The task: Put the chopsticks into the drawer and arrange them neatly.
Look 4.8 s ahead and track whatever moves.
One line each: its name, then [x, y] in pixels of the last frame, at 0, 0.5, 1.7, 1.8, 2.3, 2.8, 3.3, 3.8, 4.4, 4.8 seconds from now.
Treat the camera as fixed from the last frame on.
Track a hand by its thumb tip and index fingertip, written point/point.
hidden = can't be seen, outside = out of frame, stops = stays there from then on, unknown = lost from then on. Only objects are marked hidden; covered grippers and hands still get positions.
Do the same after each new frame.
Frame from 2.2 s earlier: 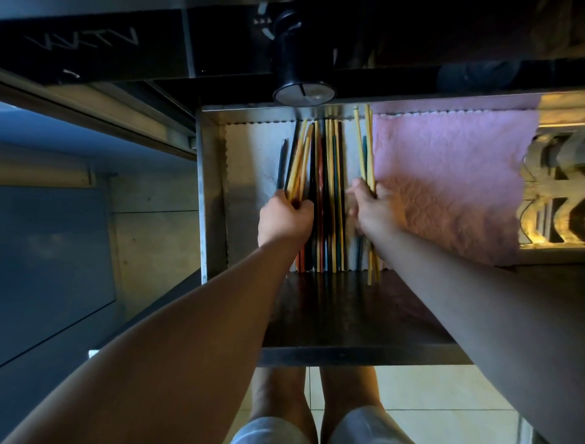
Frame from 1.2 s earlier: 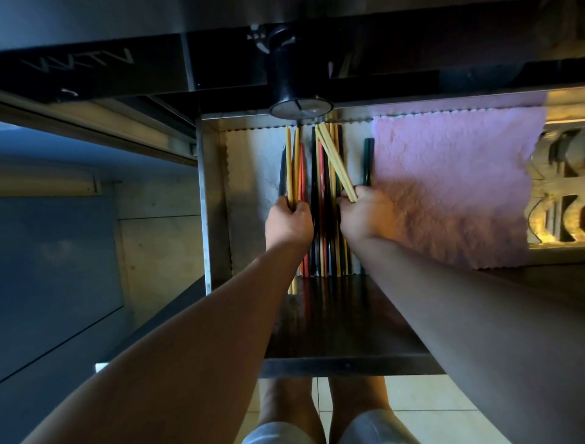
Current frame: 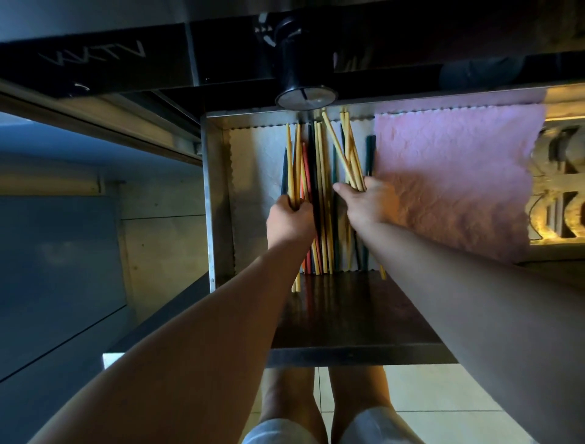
bunch of bamboo chopsticks: [295, 204] [299, 203] [292, 203] [293, 205] [296, 203] [297, 202] [308, 204] [306, 202] [280, 204] [281, 203]
bunch of bamboo chopsticks: [360, 192] [379, 192] [349, 199] [349, 199] [347, 199] [349, 194] [367, 194] [362, 199] [342, 197] [359, 193]
left hand: [304, 202]/[303, 206] [311, 201]/[305, 205] [308, 208]/[298, 212] [310, 210]/[299, 214] [308, 202]/[297, 209] [303, 201]/[297, 201] [319, 203]/[315, 208] [317, 198]/[311, 205] [291, 202]/[287, 217] [285, 195]/[285, 209]
right hand: [332, 180]/[345, 186] [359, 170]/[361, 197] [332, 195]/[339, 197] [331, 194]/[339, 196] [327, 195]/[339, 194] [334, 188]/[342, 195] [357, 186]/[361, 191] [340, 193]/[356, 190] [330, 193]/[341, 198] [346, 187]/[347, 197]

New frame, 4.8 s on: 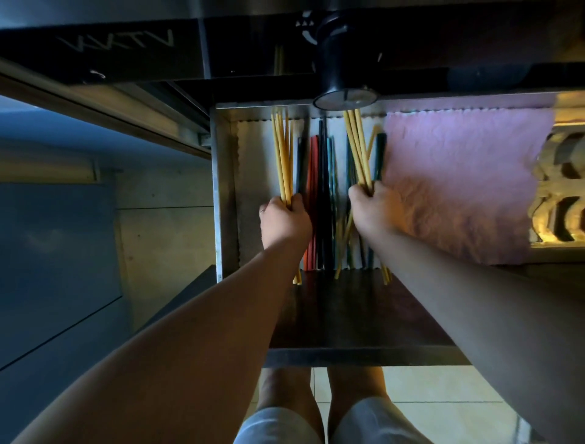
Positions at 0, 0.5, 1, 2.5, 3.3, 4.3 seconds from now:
bunch of bamboo chopsticks: [288, 199] [318, 196] [349, 195] [369, 191] [279, 207] [250, 196]
bunch of bamboo chopsticks: [368, 192] [402, 196] [422, 197] [424, 198] [342, 200] [284, 194]
left hand: [293, 191]/[291, 206] [320, 191]/[319, 202] [353, 191]/[352, 201] [372, 201]/[380, 188] [288, 202]/[290, 197] [272, 235]/[259, 186]
right hand: [355, 185]/[355, 195] [385, 189]/[382, 200] [405, 187]/[404, 198] [406, 187]/[402, 198] [317, 193]/[322, 196] [297, 196]/[300, 186]

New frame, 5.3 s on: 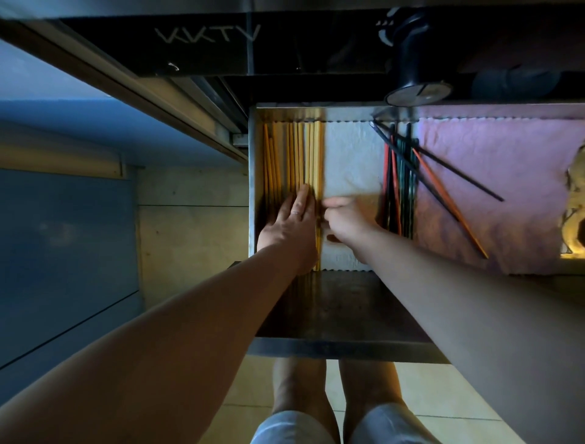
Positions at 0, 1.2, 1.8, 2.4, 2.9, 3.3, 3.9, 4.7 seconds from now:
short bamboo chopstick: hidden hidden hidden [276, 202] [292, 190] [286, 205] [299, 202] [319, 205]
left hand: [305, 238]/[310, 186] [307, 218]/[281, 189] [309, 197]/[285, 182] [305, 198]/[286, 182] [308, 193]/[300, 169] [297, 200]/[288, 174] [306, 202]/[306, 175] [301, 221]/[289, 173]
right hand: [326, 210]/[317, 197] [329, 208]/[327, 198] [334, 209]/[319, 206] [339, 207]/[325, 206] [337, 200]/[329, 196] [316, 198]/[306, 193] [326, 194]/[321, 186] [329, 200]/[323, 190]

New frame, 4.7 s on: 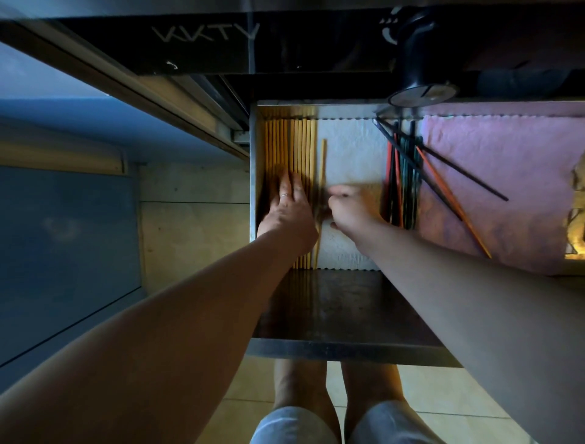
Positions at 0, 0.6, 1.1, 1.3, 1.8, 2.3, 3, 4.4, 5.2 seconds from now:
black chopstick: [444, 160] [444, 160] [444, 160] [444, 160] [442, 165] [491, 183] [477, 199] [447, 198] [412, 186]
dark chopstick with silver cap: [420, 170] [420, 170] [420, 170] [420, 170] [420, 170] [416, 172] [384, 183] [370, 193] [335, 204]
black chopstick: hidden hidden hidden hidden hidden hidden [399, 197] [375, 194] [339, 201]
left hand: [303, 220]/[291, 171] [299, 232]/[296, 181] [373, 228]/[368, 210] [405, 223]/[392, 211] [415, 191]/[403, 185] [404, 142]/[391, 148] [398, 182]/[403, 188] [390, 178]/[379, 195] [338, 199]/[343, 193]
right hand: [331, 199]/[324, 188] [327, 195]/[321, 182] [417, 213]/[407, 203] [448, 204]/[444, 192] [465, 174]/[455, 168] [495, 180]/[490, 177] [464, 193]/[473, 207] [436, 193]/[428, 200] [399, 179]/[402, 181]

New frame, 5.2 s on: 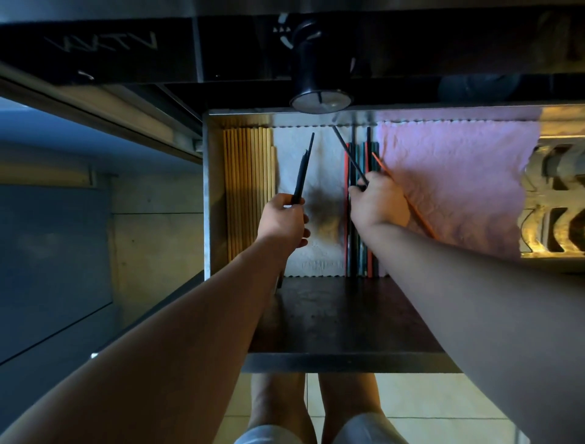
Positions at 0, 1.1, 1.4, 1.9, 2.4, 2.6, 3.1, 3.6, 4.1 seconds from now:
black chopstick: [370, 190] [395, 189] [368, 191] [374, 183] [366, 187] [343, 192] [305, 201] [298, 201] [289, 202]
dark chopstick with silver cap: [294, 211] [296, 216] [298, 214] [296, 213] [290, 213] [287, 211] [286, 207] [283, 207] [273, 208]
black chopstick: [297, 208] [298, 212] [300, 212] [298, 209] [292, 208] [289, 205] [287, 202] [287, 202] [282, 202]
black chopstick: hidden [352, 201] [353, 200] [360, 203] [368, 206] [346, 205] [303, 203] [297, 203] [288, 204]
green chopstick with silver cap: hidden [365, 213] [355, 207] [380, 207] stops
left hand: [296, 206]/[302, 200] [300, 219]/[302, 203] [301, 218]/[304, 202] [300, 214]/[302, 199] [296, 217]/[293, 201] [295, 215]/[284, 198] [276, 221]/[266, 196] [272, 215]/[277, 212] [272, 212]/[269, 220]
right hand: [356, 184]/[360, 186] [374, 180]/[384, 182] [351, 185]/[358, 191] [360, 177]/[365, 182] [350, 171]/[355, 190] [324, 181]/[329, 190] [308, 194]/[307, 189] [305, 197]/[301, 192] [301, 200]/[296, 193]

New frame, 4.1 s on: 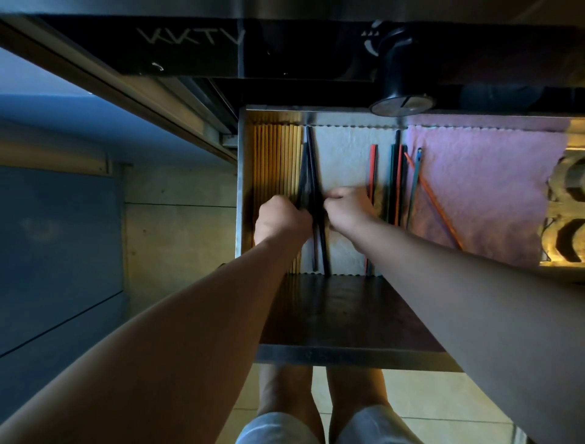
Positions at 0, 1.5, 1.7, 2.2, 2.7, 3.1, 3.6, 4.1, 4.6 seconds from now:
dark chopstick with silver cap: [301, 205] [360, 207] stops
black chopstick: [393, 201] [393, 201] [393, 201] [391, 202] [388, 201] [371, 198] [320, 201] [314, 199] [315, 199]
left hand: [300, 210]/[298, 217] [362, 212]/[356, 205] [338, 222]/[335, 195] [311, 233]/[327, 187] [307, 243]/[325, 197] [305, 253]/[324, 212] [300, 251]/[309, 199] [292, 247]/[303, 197] [343, 235]/[342, 211]
right hand: [330, 199]/[323, 192] [394, 185]/[407, 180] [400, 183]/[414, 170] [400, 187]/[399, 184] [389, 186]/[393, 196] [375, 187]/[373, 188] [327, 194]/[327, 199] [325, 191]/[321, 188] [395, 203]/[385, 198]

